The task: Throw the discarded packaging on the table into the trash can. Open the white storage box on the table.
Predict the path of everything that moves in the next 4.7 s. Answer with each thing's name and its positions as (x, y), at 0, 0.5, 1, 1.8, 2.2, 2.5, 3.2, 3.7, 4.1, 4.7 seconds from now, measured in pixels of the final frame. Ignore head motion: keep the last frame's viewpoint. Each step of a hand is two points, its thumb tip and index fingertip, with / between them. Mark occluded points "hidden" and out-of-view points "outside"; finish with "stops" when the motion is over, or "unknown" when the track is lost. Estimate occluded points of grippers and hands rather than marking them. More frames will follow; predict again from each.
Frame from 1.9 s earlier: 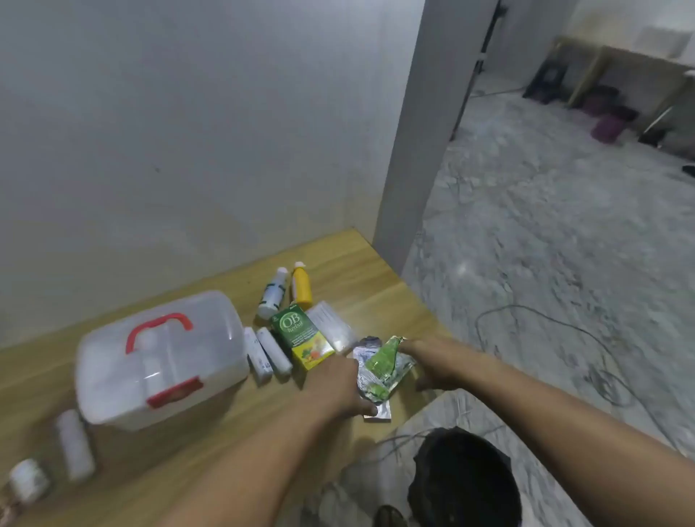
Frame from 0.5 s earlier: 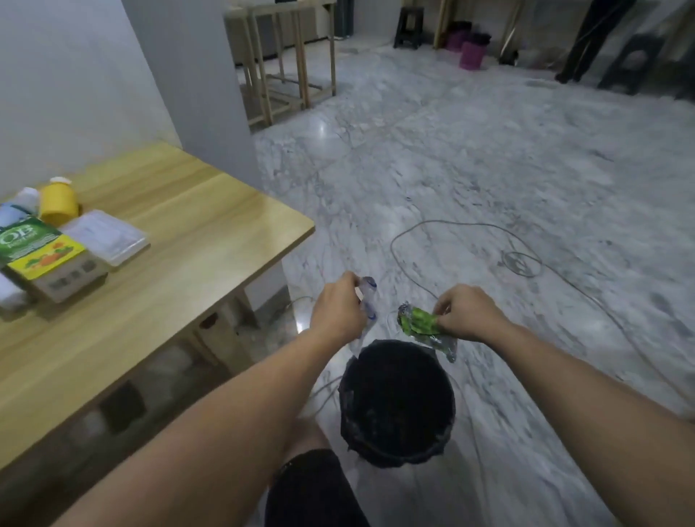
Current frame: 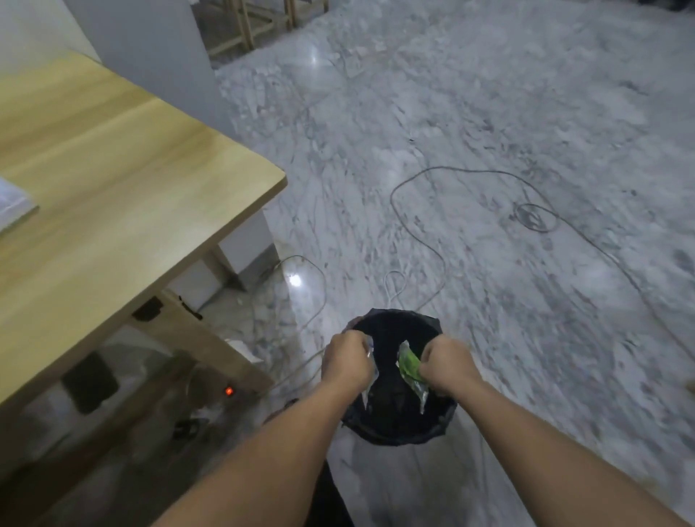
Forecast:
silver foil packaging: (369, 369) (381, 390) (381, 390) hidden hidden hidden hidden hidden hidden hidden
left hand: (358, 357)/(371, 361) (374, 336)/(358, 324) (282, 224)/(260, 165) unknown
right hand: (420, 353)/(425, 370) (401, 331)/(402, 331) (311, 197)/(326, 171) outside outside outside outside outside unknown

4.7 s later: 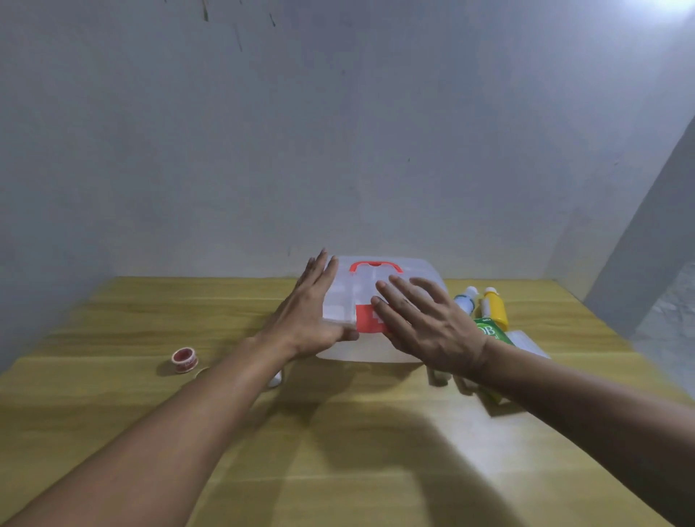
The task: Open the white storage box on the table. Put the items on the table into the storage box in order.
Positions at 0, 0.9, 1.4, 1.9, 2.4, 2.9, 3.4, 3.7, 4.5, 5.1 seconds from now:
green and yellow medicine carton: (492, 336) (492, 336) (492, 336) (492, 336) (492, 336) (507, 324) (426, 301) (407, 311) (393, 312) (397, 323)
left hand: (361, 333)/(331, 249) (368, 315)/(319, 274) (368, 296)/(326, 266) (365, 292)/(325, 269) (348, 296)/(326, 272) (360, 298)/(342, 270) (355, 297)/(347, 273) stops
right hand: (385, 316)/(381, 292) (388, 193)/(387, 179) (416, 209)/(394, 187) (418, 224)/(403, 196) (473, 315)/(475, 307) (480, 319)/(494, 301) (410, 301)/(405, 282) (390, 320)/(383, 291) (395, 319)/(398, 305) (506, 334)/(520, 325)

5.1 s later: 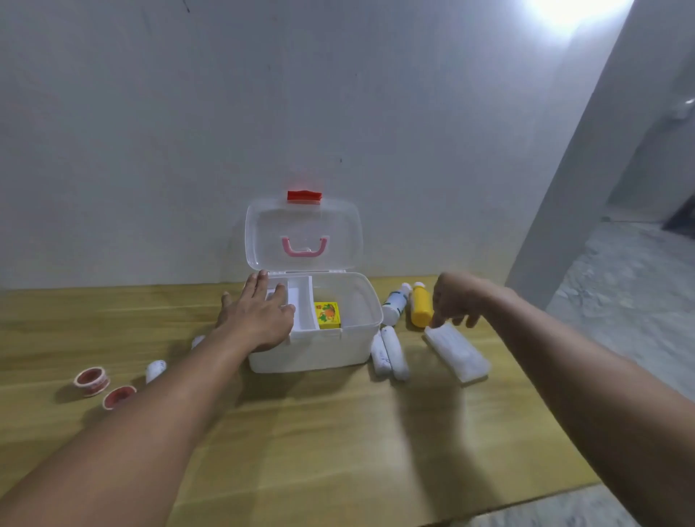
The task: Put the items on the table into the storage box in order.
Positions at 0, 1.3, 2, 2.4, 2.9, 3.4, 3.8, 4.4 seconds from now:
flat clear plastic case: (457, 352) (329, 307) stops
yellow bottle with white cap: (420, 305) hidden hidden (420, 307) (416, 279) (352, 282) (345, 304) (345, 295)
right hand: (432, 326)/(445, 317) (341, 324)/(335, 291) (337, 309)/(341, 274) (417, 294)/(426, 298) (402, 285)/(417, 279) (343, 285)/(353, 253) (340, 286)/(349, 268) (382, 290)/(389, 292)

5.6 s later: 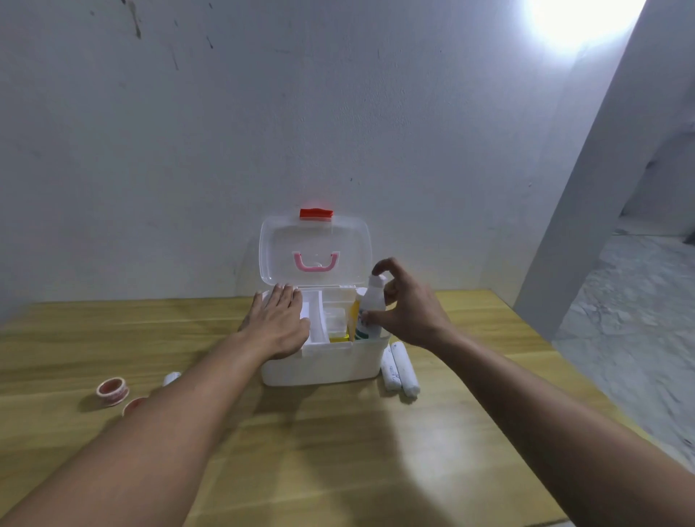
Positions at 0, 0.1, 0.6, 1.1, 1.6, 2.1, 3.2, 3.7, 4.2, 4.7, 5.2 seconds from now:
white bottle with blue label: (370, 310) (367, 319) (361, 324) (361, 324) (361, 324) (361, 324) hidden hidden hidden hidden hidden
pair of white gauze rolls: (399, 369) (399, 369) (399, 369) (401, 377) (414, 355) (374, 299) (362, 329) (361, 332) hidden hidden hidden
left hand: (302, 313)/(295, 284) (305, 313)/(296, 285) (310, 314)/(299, 288) (310, 314)/(299, 287) (313, 315)/(299, 288) (313, 314)/(299, 287) (314, 315)/(299, 287) (314, 315)/(298, 287) (305, 314)/(299, 287) (279, 300)/(278, 282) (174, 376)/(175, 366)
right hand: (363, 320)/(375, 279) (363, 318)/(372, 296) (374, 297)/(374, 297) (387, 380)/(378, 342) (403, 336)/(402, 323) (367, 282)/(364, 264) (353, 329)/(350, 324) (362, 322)/(348, 319) (351, 307)/(342, 298) (349, 315)/(354, 281) (351, 315)/(356, 286)

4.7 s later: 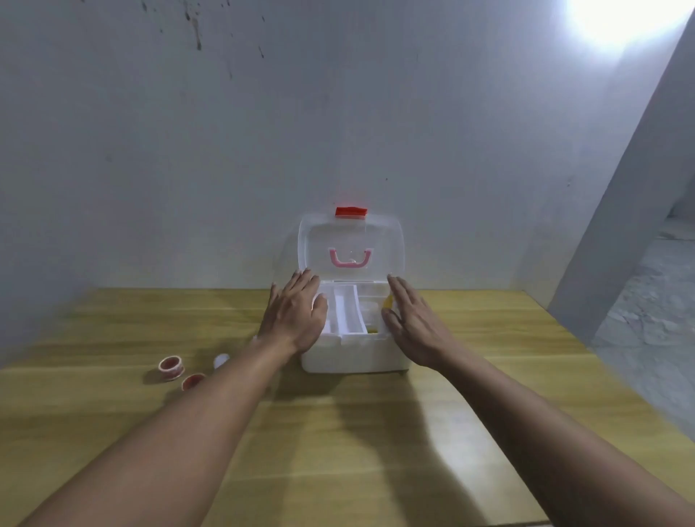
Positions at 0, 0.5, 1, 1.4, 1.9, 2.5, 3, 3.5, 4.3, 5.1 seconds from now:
long white gauze roll: (258, 347) (258, 347) (260, 350) (259, 349) (329, 260) (340, 283) (346, 310) stops
red and white tape roll: (193, 382) (193, 382) (193, 382) (193, 382) hidden hidden hidden (195, 378) (316, 299) (331, 326)
left hand: (321, 291)/(318, 275) (228, 356)/(226, 348) (268, 358)/(251, 366) (240, 368)/(245, 365) (310, 278)/(311, 284) (337, 297)/(330, 307) (289, 287)/(295, 303) (228, 377)/(190, 358) (337, 306)/(325, 299) (330, 311)/(328, 317)

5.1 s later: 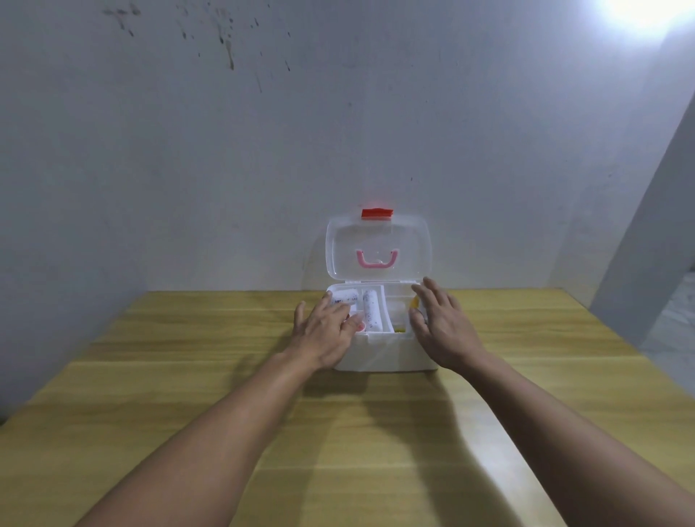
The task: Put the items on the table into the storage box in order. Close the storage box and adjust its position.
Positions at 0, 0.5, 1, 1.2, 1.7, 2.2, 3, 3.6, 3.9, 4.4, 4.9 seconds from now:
white storage box with red handle: (382, 326) (382, 326) (382, 326) (382, 324) (387, 319) (389, 322) (389, 327) (387, 323) (387, 323) (388, 323) (376, 299)
left hand: (356, 311)/(355, 317) (328, 257)/(335, 273) (340, 234)/(346, 250) (336, 236)/(346, 245) (329, 227)/(339, 238) (334, 246)/(335, 249) (366, 295)/(353, 275) (386, 347)/(358, 274) (385, 345)/(359, 273) (373, 343)/(355, 272) (360, 318)/(346, 257)
right hand: (412, 307)/(414, 282) (415, 305)/(417, 279) (413, 304)/(419, 276) (415, 299)/(421, 276) (412, 254)/(421, 218) (417, 265)/(414, 254) (410, 334)/(412, 293) (404, 350)/(410, 286) (405, 349)/(409, 286) (422, 343)/(417, 280) (409, 316)/(404, 261)

